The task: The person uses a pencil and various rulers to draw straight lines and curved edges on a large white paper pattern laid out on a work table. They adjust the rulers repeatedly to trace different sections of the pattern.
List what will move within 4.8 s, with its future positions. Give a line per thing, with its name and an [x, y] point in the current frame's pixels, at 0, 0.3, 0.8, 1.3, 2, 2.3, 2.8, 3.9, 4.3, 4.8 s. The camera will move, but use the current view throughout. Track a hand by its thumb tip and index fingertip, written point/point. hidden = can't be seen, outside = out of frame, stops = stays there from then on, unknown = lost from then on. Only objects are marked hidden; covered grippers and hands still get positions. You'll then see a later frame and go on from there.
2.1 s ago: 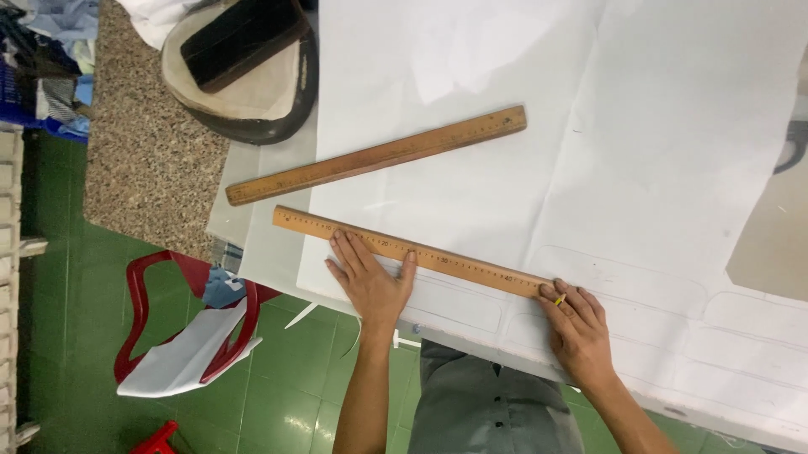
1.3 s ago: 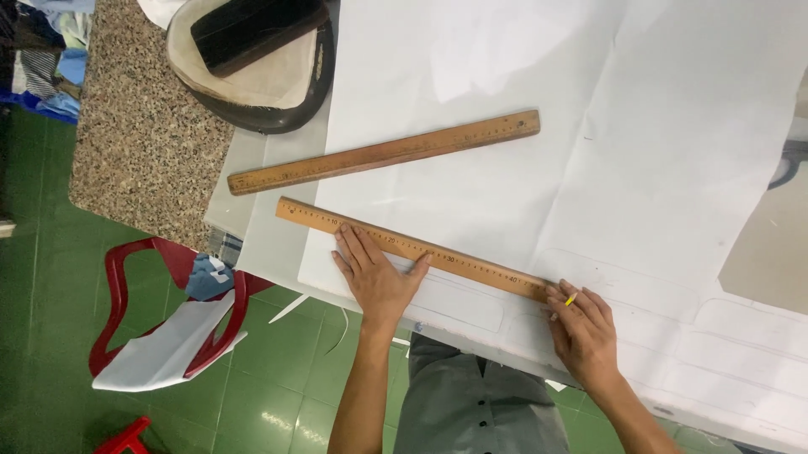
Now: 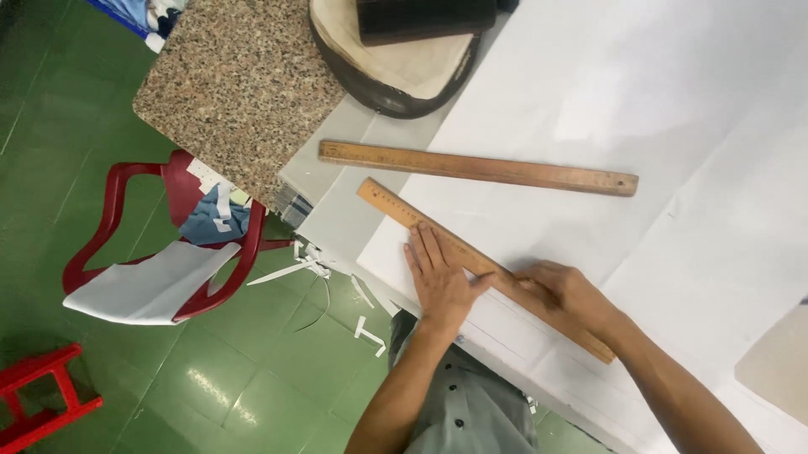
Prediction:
light wooden ruler with numbers: [484, 267] [487, 269] [480, 312] [480, 309] [479, 306] [477, 305] [477, 306] [473, 302] [455, 291] [474, 302]
short yellow pencil: hidden [654, 329] [579, 388] [577, 388] [580, 388] [580, 388] [579, 389] hidden hidden hidden
left hand: [499, 278]/[435, 230] [496, 272]/[430, 224] [477, 311]/[416, 265] [475, 303]/[419, 264] [472, 302]/[419, 264] [472, 302]/[419, 265] [474, 302]/[419, 264] [481, 309]/[422, 262] [478, 310]/[420, 259] [485, 314]/[422, 264]
right hand: [521, 281]/[515, 277] [645, 348]/[640, 335] [551, 403]/[569, 386] [549, 405]/[565, 384] [550, 408]/[570, 384] [549, 407]/[568, 384] [549, 407]/[567, 385] [546, 336]/[549, 339] [416, 250]/[424, 252] [606, 356]/[599, 343]

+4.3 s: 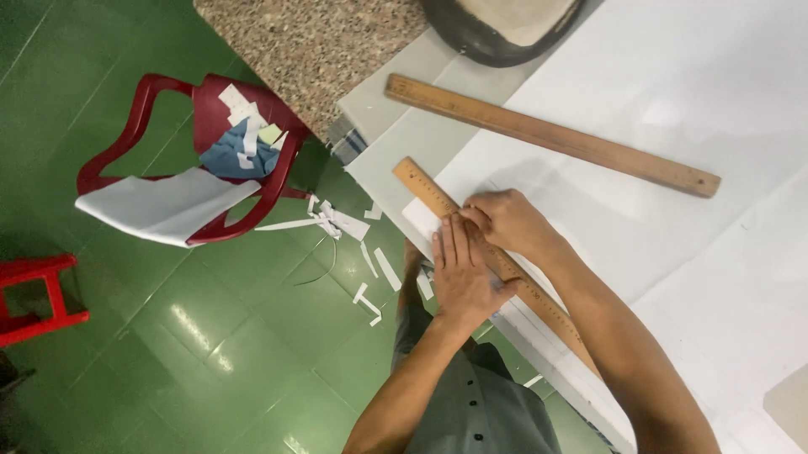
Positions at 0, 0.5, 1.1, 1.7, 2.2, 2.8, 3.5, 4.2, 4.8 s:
light wooden ruler with numbers: [497, 262] [515, 278] [642, 367] [705, 358] [702, 352] [679, 328] [709, 393] [647, 361] [645, 360]
dark wooden ruler: [550, 135] [550, 135] [550, 135] [542, 135] outside outside stops
short yellow pencil: hidden hidden [685, 406] hidden hidden [668, 416] outside [705, 408] [704, 407]
large white pattern paper: [688, 233] [688, 233] [688, 233] [688, 233] [688, 233] [683, 213] [702, 217] [695, 226] [688, 223]
left hand: [517, 287]/[468, 222] [523, 293]/[468, 228] [627, 343]/[612, 287] [543, 132]/[529, 117] outside [565, 238]/[590, 198] [624, 351]/[651, 312] [525, 227]/[516, 185] [537, 89]/[501, 85]
right hand: [466, 212]/[473, 216] [637, 359]/[633, 345] [643, 404]/[668, 400] [681, 409]/[701, 412] [664, 399]/[682, 409] [628, 391]/[657, 405] outside [681, 407]/[689, 395] [665, 403]/[688, 394]

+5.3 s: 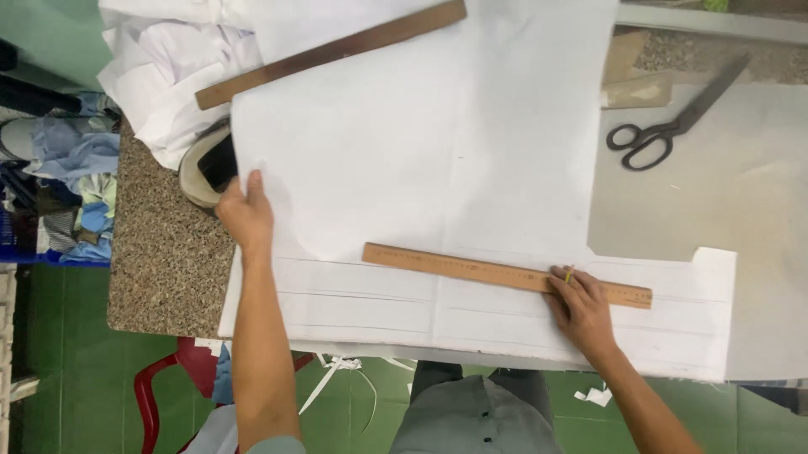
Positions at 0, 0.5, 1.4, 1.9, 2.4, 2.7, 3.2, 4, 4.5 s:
light wooden ruler with numbers: [506, 275] [498, 275] [500, 260] [503, 260] [503, 259] [502, 259] [500, 260] [480, 255] [502, 279]
short yellow pencil: [568, 276] [604, 285] [611, 280] [613, 280] [612, 279] [613, 279] hidden hidden [630, 263]
large white pattern paper: [442, 164] [435, 179] stops
left hand: [263, 172]/[264, 178] [432, 292]/[414, 262] [484, 259]/[431, 246] [495, 259]/[432, 247] [494, 258]/[433, 246] [496, 258]/[433, 246] [495, 264]/[434, 246] [500, 258]/[431, 245] [495, 278]/[426, 267]
right hand: [549, 292]/[549, 277] [576, 301]/[582, 284] [603, 290]/[592, 283] [605, 288]/[598, 281] [605, 290]/[598, 283] [604, 289]/[600, 282] [570, 248]/[566, 248] [473, 249]/[481, 252] [625, 285]/[617, 269]

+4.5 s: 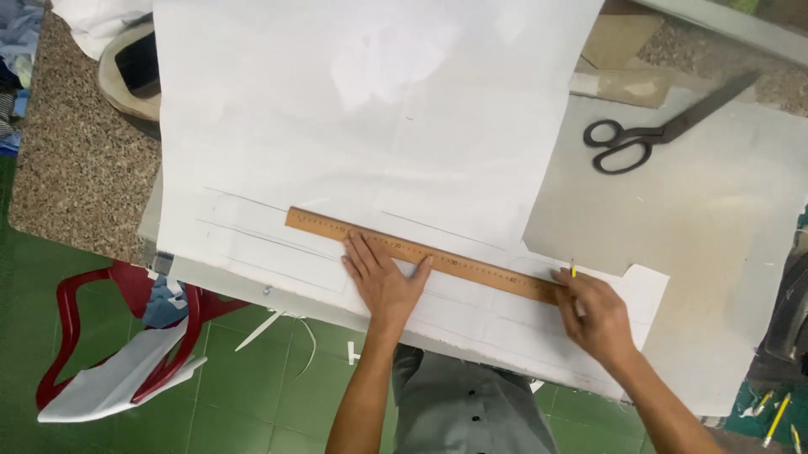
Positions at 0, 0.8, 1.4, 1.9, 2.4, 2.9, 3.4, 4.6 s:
light wooden ruler with numbers: [439, 261] [436, 273] [436, 272] [434, 273] [435, 272] [433, 272] [433, 272] [418, 268]
short yellow pencil: [573, 271] [546, 321] [548, 319] [547, 320] [547, 320] [549, 318] hidden hidden
right hand: [562, 293]/[558, 274] [523, 346]/[531, 322] [523, 345]/[531, 317] [524, 343]/[531, 318] [523, 343]/[531, 318] [524, 343]/[532, 315] [516, 289]/[508, 281] [414, 257]/[410, 260]

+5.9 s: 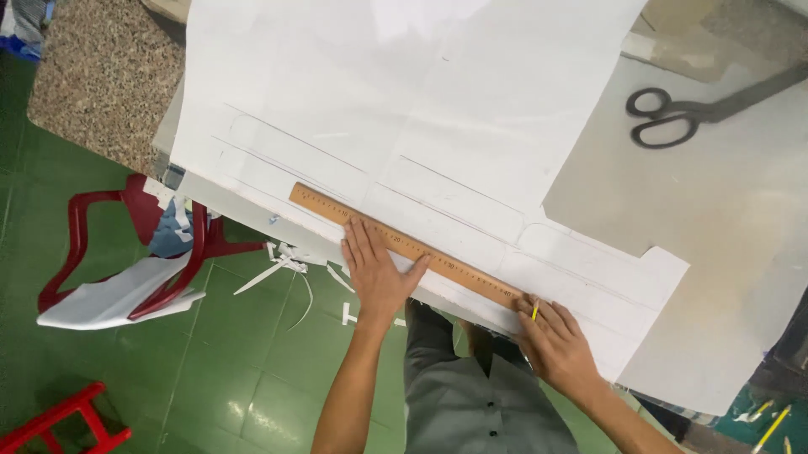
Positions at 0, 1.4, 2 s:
right hand: [518, 334]/[523, 309] [500, 346]/[514, 312] [501, 343]/[516, 310]

